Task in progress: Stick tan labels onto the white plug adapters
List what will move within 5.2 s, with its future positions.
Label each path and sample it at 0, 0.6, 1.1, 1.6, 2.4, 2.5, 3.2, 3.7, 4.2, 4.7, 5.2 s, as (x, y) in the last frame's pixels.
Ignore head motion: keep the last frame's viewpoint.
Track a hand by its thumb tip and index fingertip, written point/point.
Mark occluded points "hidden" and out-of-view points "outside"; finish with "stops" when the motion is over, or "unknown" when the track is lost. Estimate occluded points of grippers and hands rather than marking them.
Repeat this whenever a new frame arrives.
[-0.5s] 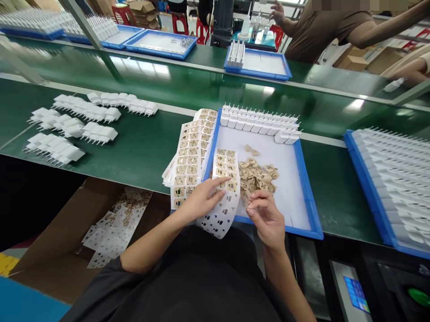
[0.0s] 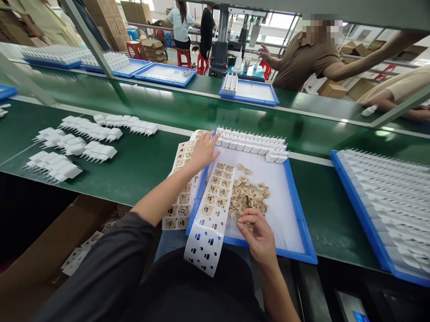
white plug adapter: hidden hidden hidden hidden (245, 170) (242, 168) (213, 215) (204, 221) (202, 223) (201, 223) (198, 224)
tan label: (239, 220) (241, 220) (240, 219) (240, 219) (241, 218) (241, 218) (212, 234) (206, 232) (206, 226) (203, 224) (200, 224)
white plug adapter: hidden hidden hidden (237, 176) (225, 198) stops
small bunch of white plug adapters: (226, 143) (226, 143) (233, 142) (256, 160) (257, 172) stops
left hand: (217, 154)/(219, 137) (224, 148)/(232, 129) (226, 148)/(230, 133) (252, 172)/(262, 154) (244, 176)/(257, 152) (241, 174)/(251, 154) (209, 224)/(212, 208) (211, 232)/(212, 206) (204, 234)/(204, 213) stops

